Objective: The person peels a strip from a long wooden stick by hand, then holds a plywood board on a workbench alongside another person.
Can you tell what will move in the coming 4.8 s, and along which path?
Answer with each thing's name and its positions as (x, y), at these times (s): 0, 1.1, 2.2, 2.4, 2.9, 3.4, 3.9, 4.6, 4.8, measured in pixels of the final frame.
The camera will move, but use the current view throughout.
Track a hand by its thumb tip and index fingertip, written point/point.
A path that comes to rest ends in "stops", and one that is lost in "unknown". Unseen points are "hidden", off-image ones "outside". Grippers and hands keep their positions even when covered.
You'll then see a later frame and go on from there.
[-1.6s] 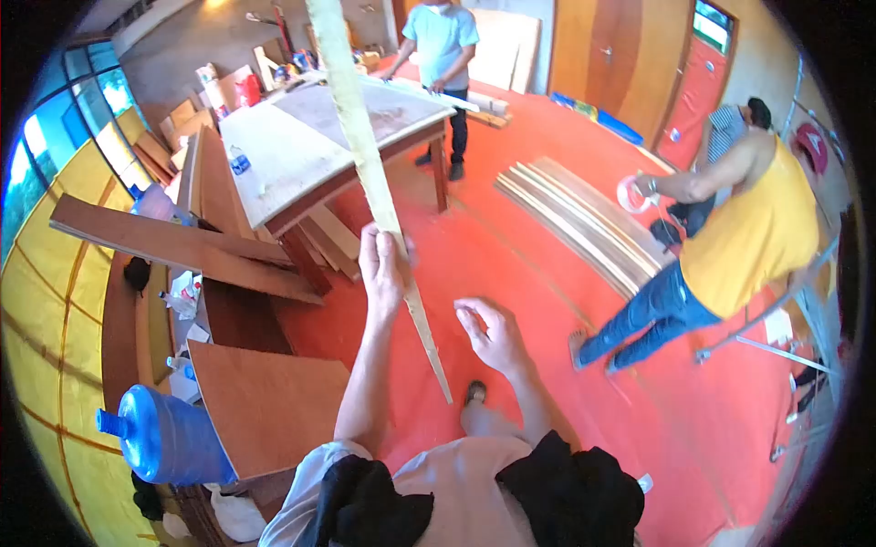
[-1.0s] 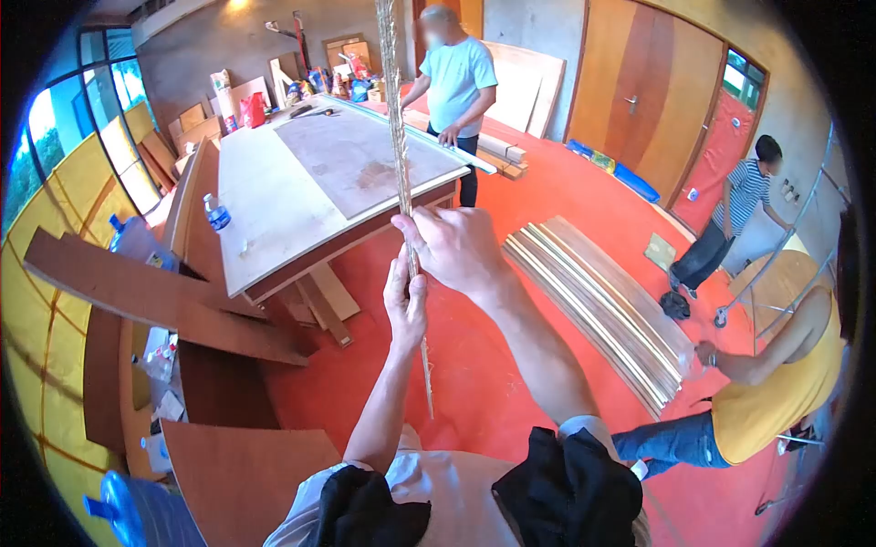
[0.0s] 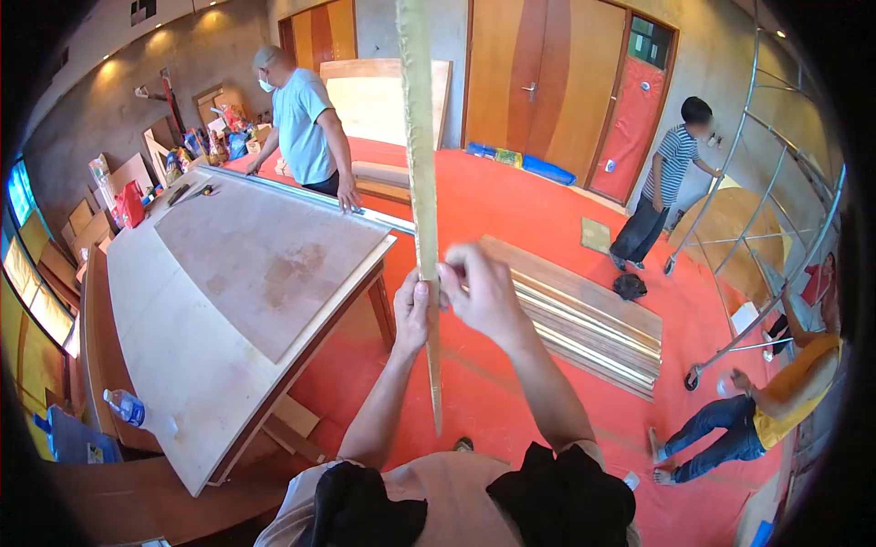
long pale wooden stick: (427, 246) (486, 130) (486, 145) (489, 145) (484, 146) (473, 145) (455, 143) stops
left hand: (424, 282)/(436, 264) (495, 24)/(485, 36) (461, 43)/(474, 52) (487, 44)/(489, 54) (458, 36)/(465, 50) (473, 45)/(472, 58) (442, 48)/(457, 59) (460, 74)/(460, 82) (447, 73)/(450, 86)
right hand: (440, 267)/(453, 261) (482, 161)/(479, 172) (480, 158)/(482, 158) (484, 157)/(487, 166) (481, 154)/(483, 164) (468, 154)/(472, 164) (452, 153)/(454, 164) (454, 157)/(458, 166) (449, 154)/(451, 160)

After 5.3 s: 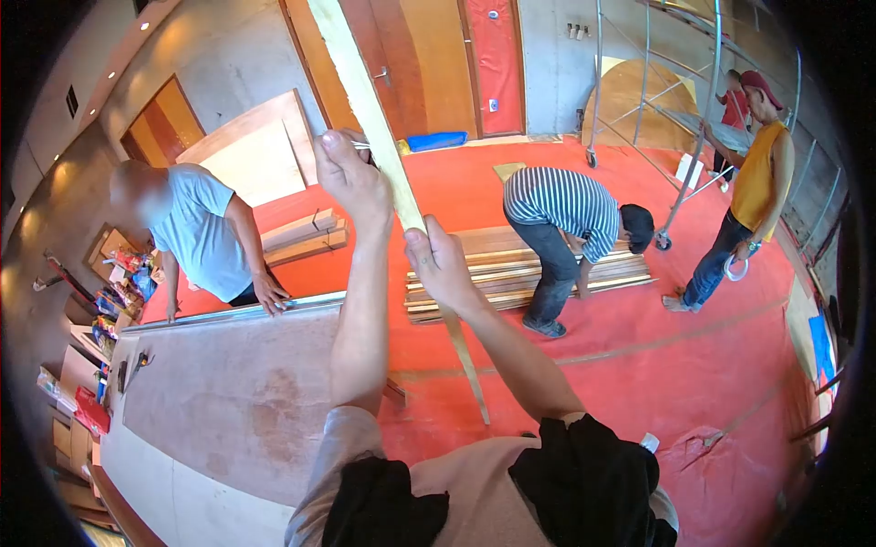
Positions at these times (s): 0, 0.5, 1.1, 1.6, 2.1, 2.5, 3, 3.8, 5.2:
long pale wooden stick: (408, 212) (449, 195) (446, 199) (460, 193) (468, 192) (483, 187) (456, 189) (470, 157) (498, 152)
left hand: (325, 134)/(357, 150) (424, 132)/(419, 147) (387, 151)/(414, 169) (448, 154)/(444, 170) (447, 173)/(442, 189) (447, 196)/(450, 193) (436, 190)/(434, 205) outside outside
right hand: (409, 231)/(412, 239) (445, 211)/(446, 223) (445, 210)/(448, 219) (461, 209)/(465, 208) (473, 203)/(474, 212) (484, 194)/(482, 204) (463, 198)/(454, 209) (473, 199)/(468, 215) (507, 186)/(497, 201)

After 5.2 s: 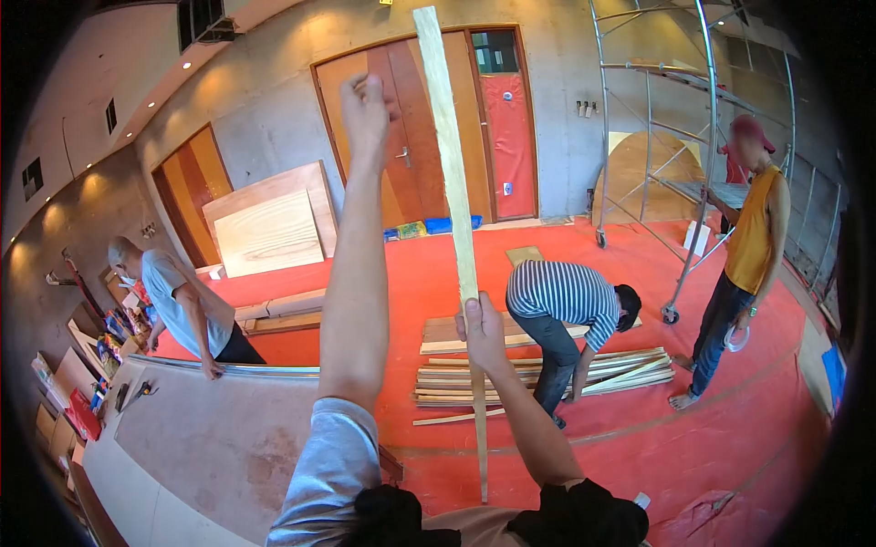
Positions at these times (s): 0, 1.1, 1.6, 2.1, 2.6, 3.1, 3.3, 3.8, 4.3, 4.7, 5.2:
long pale wooden stick: (465, 267) (442, 281) (439, 303) (442, 307) (444, 311) (442, 330) (444, 336) (455, 339) (438, 324) (414, 342) (394, 328)
left hand: (365, 74)/(372, 79) (341, 21)/(361, 31) outside/(363, 19) unknown
right hand: (470, 299)/(463, 311) (448, 313)/(442, 326) (451, 321)/(441, 337) unknown

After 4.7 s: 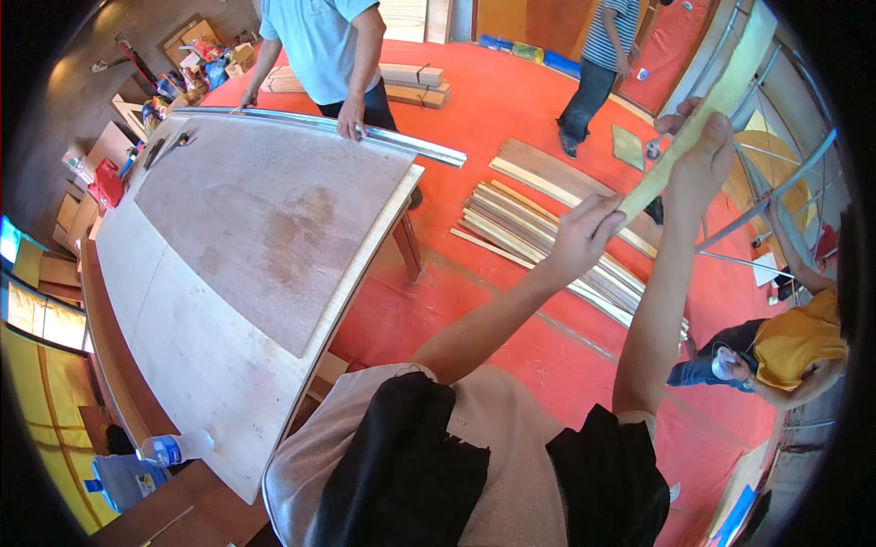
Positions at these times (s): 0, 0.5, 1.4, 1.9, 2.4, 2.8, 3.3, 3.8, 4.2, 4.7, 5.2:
long pale wooden stick: (649, 189) (641, 159) (625, 166) (617, 176) (618, 168) (608, 164) (587, 177) (579, 180) (567, 183) (566, 204) (588, 186)
left hand: (619, 215)/(621, 202) (607, 194)/(603, 191) (586, 204)/(585, 202) (578, 217)/(574, 217) (558, 241)/(556, 236) (542, 240)/(541, 241) (542, 242)/(541, 233) (536, 234)/(534, 237) (497, 232)/(503, 233) (528, 248)/(531, 245) (510, 253)/(514, 249)
right hand: (721, 120)/(688, 107) (697, 98)/(666, 91) (690, 88)/(658, 82) (685, 87)/(654, 79) (678, 88)/(647, 77) (671, 81)/(633, 74) (654, 68)/(624, 76) (656, 64)/(618, 72) (648, 58)/(616, 71) (646, 76)/(628, 87) (644, 98)/(648, 89)

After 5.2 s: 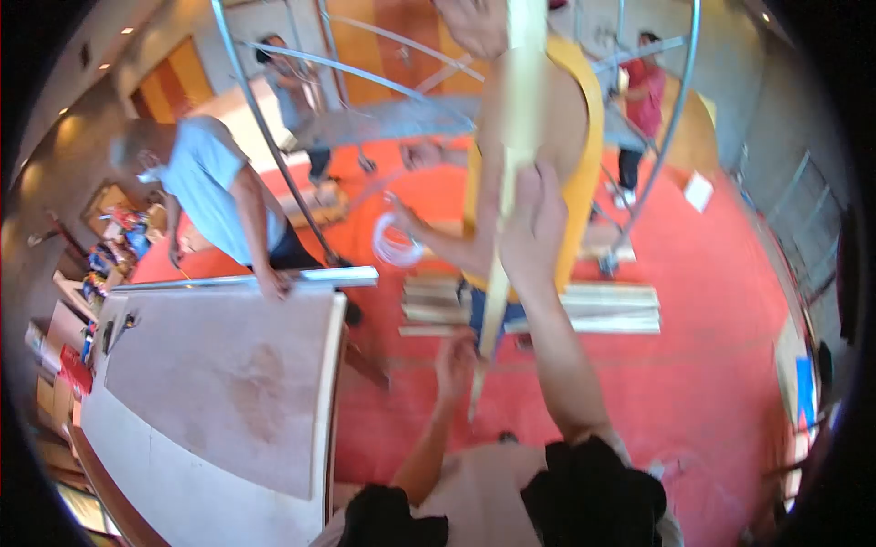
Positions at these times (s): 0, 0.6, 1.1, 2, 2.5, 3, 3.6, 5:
long pale wooden stick: (501, 267) (553, 258) (575, 269) (585, 207) (585, 212) (519, 240) (500, 270) (663, 261)
left hand: (463, 347)/(466, 342) (502, 349)/(507, 347) (516, 349)/(518, 351) (515, 348)/(517, 345) (515, 347)/(518, 347) (485, 311)/(488, 318) (489, 231)/(495, 233) (671, 230)/(664, 233)
right hand: (512, 179)/(513, 162) (598, 164)/(574, 163) (639, 166)/(616, 162) (633, 162)/(609, 159) (634, 164)/(610, 155) (552, 195)/(558, 165) (496, 307)/(481, 302) (659, 282)/(642, 281)

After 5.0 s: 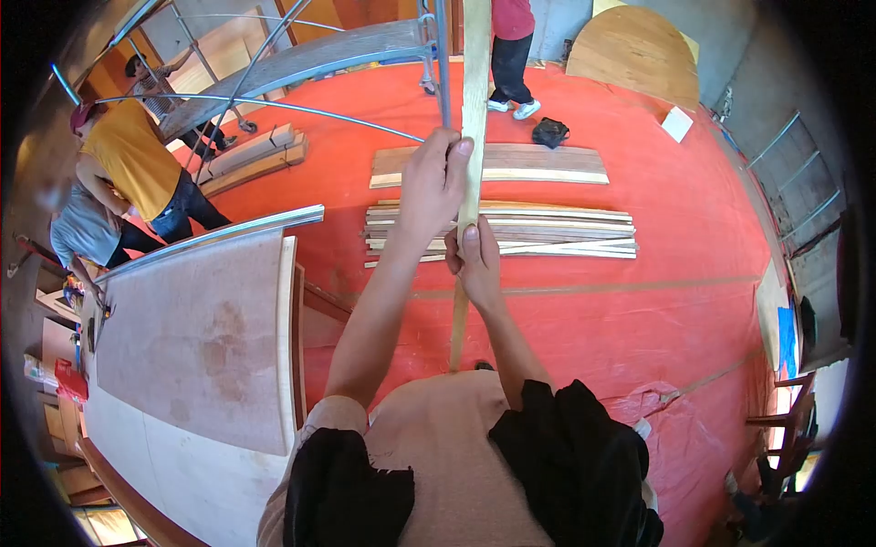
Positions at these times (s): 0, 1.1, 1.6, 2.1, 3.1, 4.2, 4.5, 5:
long pale wooden stick: (471, 191) (576, 161) (577, 159) (553, 155) (549, 146) (619, 137) (651, 142) (670, 144)
left hand: (463, 143)/(461, 149) (574, 99)/(569, 112) (564, 131)/(560, 134) (538, 179)/(540, 174) (550, 124)/(546, 125) (615, 127)/(610, 131) (646, 139)/(641, 142) (663, 140)/(658, 145)
right hand: (472, 223)/(452, 221) (578, 185)/(557, 184) (580, 169)/(563, 170) (570, 150)/(558, 156) (544, 178)/(535, 183) (620, 153)/(609, 156) (652, 155)/(642, 158) (673, 154)/(664, 157)

